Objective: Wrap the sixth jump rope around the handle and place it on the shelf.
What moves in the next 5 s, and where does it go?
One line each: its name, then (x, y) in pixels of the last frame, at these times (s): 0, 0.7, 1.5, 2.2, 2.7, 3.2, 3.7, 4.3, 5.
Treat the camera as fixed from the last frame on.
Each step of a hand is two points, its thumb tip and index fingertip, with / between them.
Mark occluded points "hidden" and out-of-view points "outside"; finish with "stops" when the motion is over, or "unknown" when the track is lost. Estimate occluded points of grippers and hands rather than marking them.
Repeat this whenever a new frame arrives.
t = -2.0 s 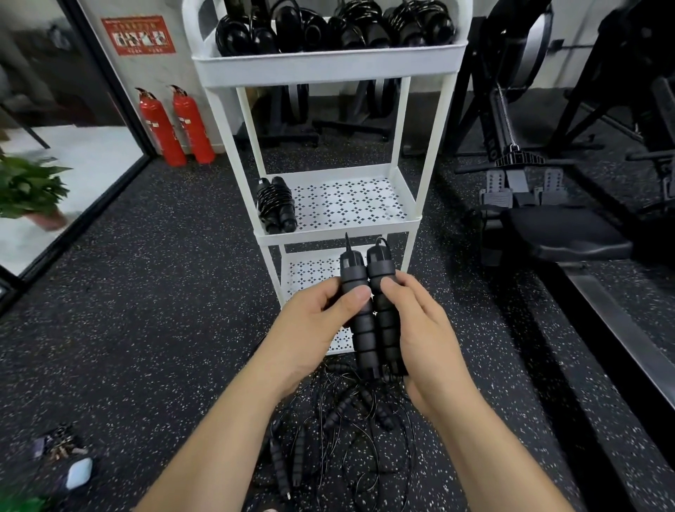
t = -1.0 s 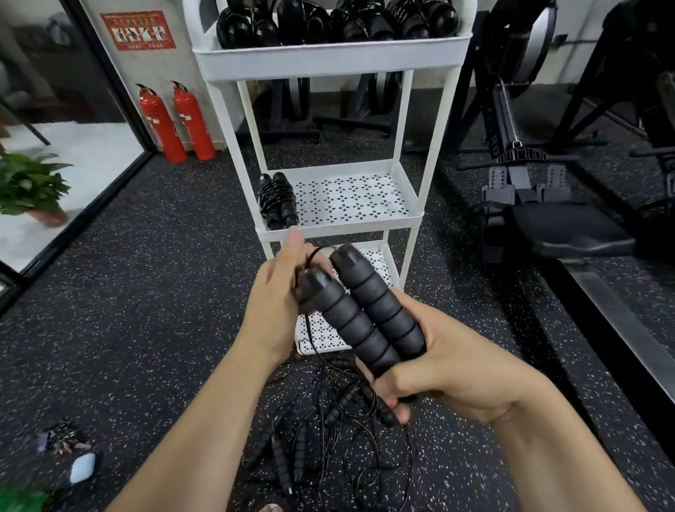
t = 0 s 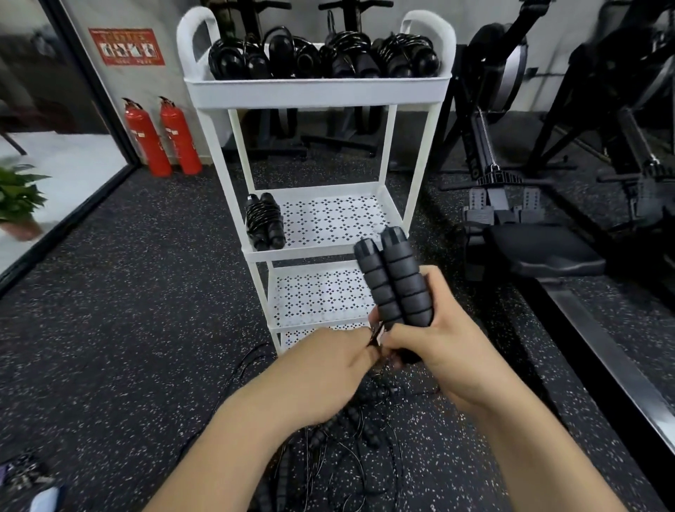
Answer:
black jump rope with foam handles: (394, 289) (324, 400) (379, 291) (354, 370) (331, 388) (366, 293) (366, 296) (360, 306) (362, 372)
left hand: (375, 347)/(370, 367) (349, 342)/(339, 342) (363, 329)/(357, 356) (361, 371)/(344, 363) (343, 338)/(328, 343) (355, 296)/(367, 304) (338, 318)/(340, 342) (340, 319)/(337, 347) (359, 359)/(345, 350)
right hand: (387, 344)/(394, 294) (369, 424)/(346, 419) (381, 338)/(403, 307) (377, 390)/(365, 373) (375, 436)/(350, 404) (364, 362)/(375, 308) (378, 357)/(372, 319) (343, 334)/(368, 311) (368, 408)/(371, 384)

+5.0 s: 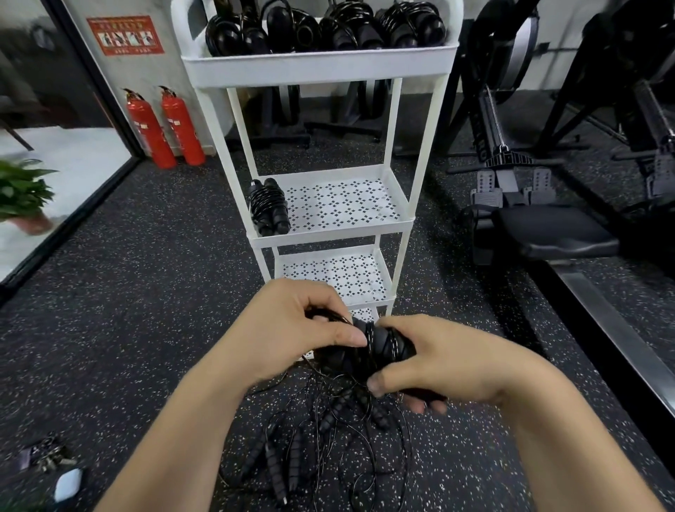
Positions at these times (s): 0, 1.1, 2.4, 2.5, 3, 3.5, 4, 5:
black jump rope with foam handles: (369, 353) (394, 264) (362, 344) (369, 313) (400, 279) (357, 349) (363, 297) (367, 340)
left hand: (366, 339)/(351, 330) (362, 286)/(371, 307) (345, 297)/(349, 314) (338, 299)/(354, 313) (394, 334)/(376, 359) (370, 329)/(352, 325) (321, 300)/(330, 311) (369, 334)/(353, 328)
right hand: (376, 388)/(378, 364) (380, 289)/(399, 273) (397, 425)/(351, 354) (396, 397)/(358, 324) (409, 326)/(418, 291) (388, 388)/(377, 357) (387, 369)/(371, 319) (384, 377)/(387, 331)

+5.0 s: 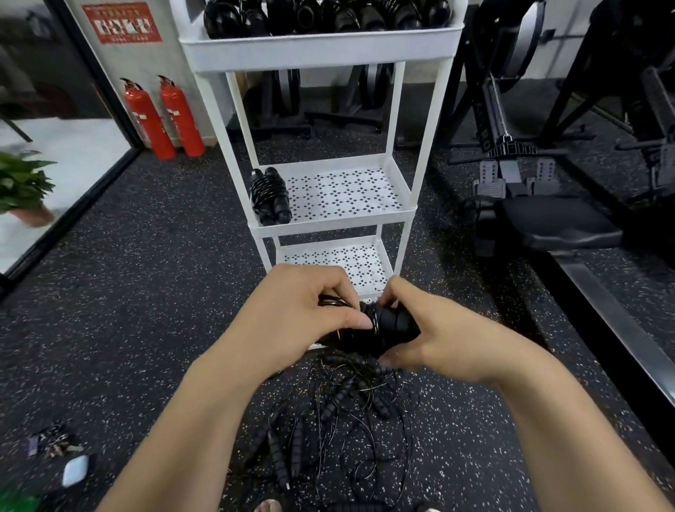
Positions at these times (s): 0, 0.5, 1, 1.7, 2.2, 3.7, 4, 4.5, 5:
black jump rope with foam handles: (369, 327) (349, 335) (374, 232) (396, 226) (394, 223) (357, 232) (331, 189) (301, 177) (295, 187)
left hand: (371, 321)/(356, 314) (346, 284)/(333, 288) (357, 265)/(359, 251) (392, 295)/(391, 297) (375, 292)/(368, 273) (323, 235)/(332, 224) (287, 223)/(300, 219) (257, 233)/(259, 224) (265, 237)/(251, 216)
right hand: (386, 364)/(389, 319) (388, 378)/(382, 328) (387, 273)/(393, 253) (411, 250)/(420, 238) (389, 269)/(416, 241) (361, 268)/(376, 262) (339, 211)/(360, 210) (317, 189)/(321, 186) (309, 203)/(321, 196)

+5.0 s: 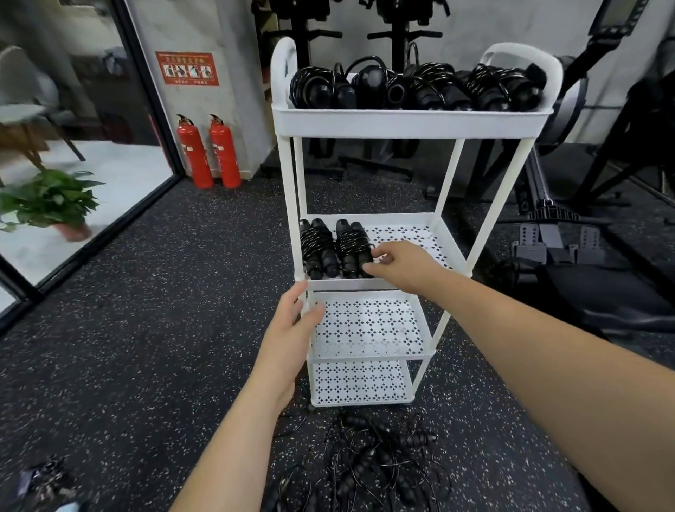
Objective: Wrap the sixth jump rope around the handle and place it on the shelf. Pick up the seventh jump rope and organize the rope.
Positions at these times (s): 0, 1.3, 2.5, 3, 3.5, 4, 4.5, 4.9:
black jump rope with foam handles: hidden outside outside (428, 494) (502, 414) (479, 461) (514, 381) (572, 395)
left hand: (321, 300)/(307, 274) (398, 501)/(400, 495) outside (394, 490)/outside (357, 439)/(360, 462) (417, 407)/(410, 430) (421, 398)/(428, 406) (429, 368)/(443, 382)
right hand: (363, 264)/(373, 256) (441, 501)/(439, 501) outside outside (516, 445)/(500, 434) (425, 473)/(423, 453) (450, 370)/(455, 368) (516, 360)/(492, 358)

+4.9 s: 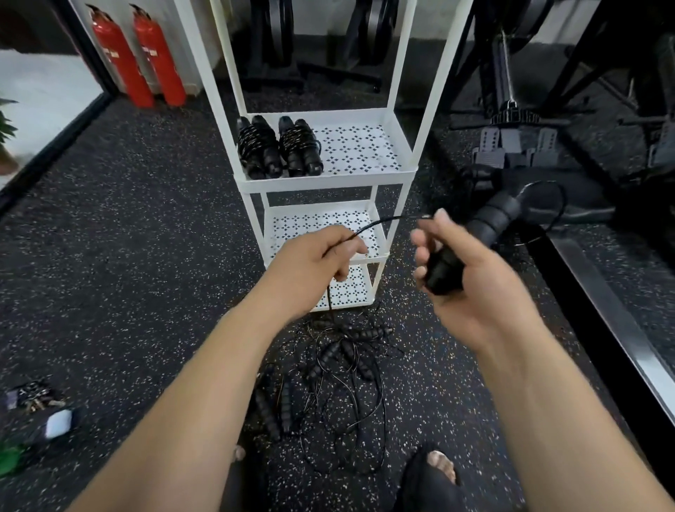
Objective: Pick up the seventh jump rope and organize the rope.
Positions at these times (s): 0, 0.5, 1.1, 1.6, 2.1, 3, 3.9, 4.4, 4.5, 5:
black jump rope with foam handles: (469, 239) (378, 243) (465, 211) (489, 225) (439, 226) (501, 223) (473, 214) (522, 213) (501, 217) (417, 234)
left hand: (355, 240)/(368, 251) (360, 212)/(379, 213) (379, 254)/(387, 275) (364, 259)/(374, 263) (379, 268)/(395, 261) (360, 273)/(363, 285) (365, 265)/(370, 267) (346, 256)/(344, 269) (353, 251)/(353, 264) (357, 264)/(367, 267)
right hand: (431, 220)/(415, 227) (349, 271)/(355, 280) (412, 226)/(414, 231) (442, 213)/(429, 218) (391, 244)/(396, 244) (457, 211)/(449, 210) (422, 218)/(431, 217) (477, 199)/(469, 193) (460, 204)/(449, 202) (372, 250)/(377, 246)

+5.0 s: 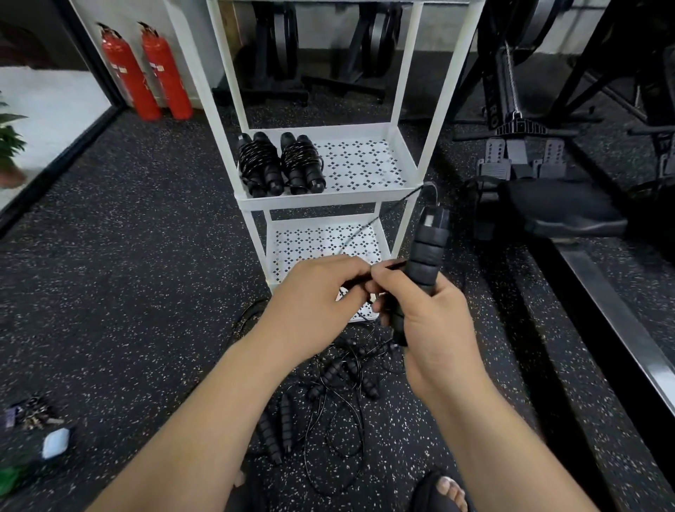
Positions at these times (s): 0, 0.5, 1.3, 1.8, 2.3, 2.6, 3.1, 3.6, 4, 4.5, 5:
black jump rope with foam handles: (424, 262) (519, 235) (426, 257) (485, 236) (556, 235) (452, 253) (437, 254) (526, 233) (499, 264) (410, 278) (484, 246)
left hand: (360, 289)/(371, 292) (336, 278)/(351, 280) (356, 275)/(372, 291) (343, 267)/(358, 269) (337, 261)/(349, 271) (361, 262)/(373, 274) (356, 275)/(367, 283) (333, 272)/(340, 276) (340, 251)/(355, 265) (365, 285)/(372, 304) (332, 330)/(333, 335)
right hand: (376, 275)/(381, 271) (462, 232)/(465, 229) (375, 266)/(382, 271) (424, 239)/(440, 246) (494, 220)/(505, 225) (400, 250)/(404, 249) (388, 261)/(397, 261) (471, 226)/(477, 225) (463, 236)/(458, 249) (368, 274)/(377, 283) (436, 236)/(447, 240)

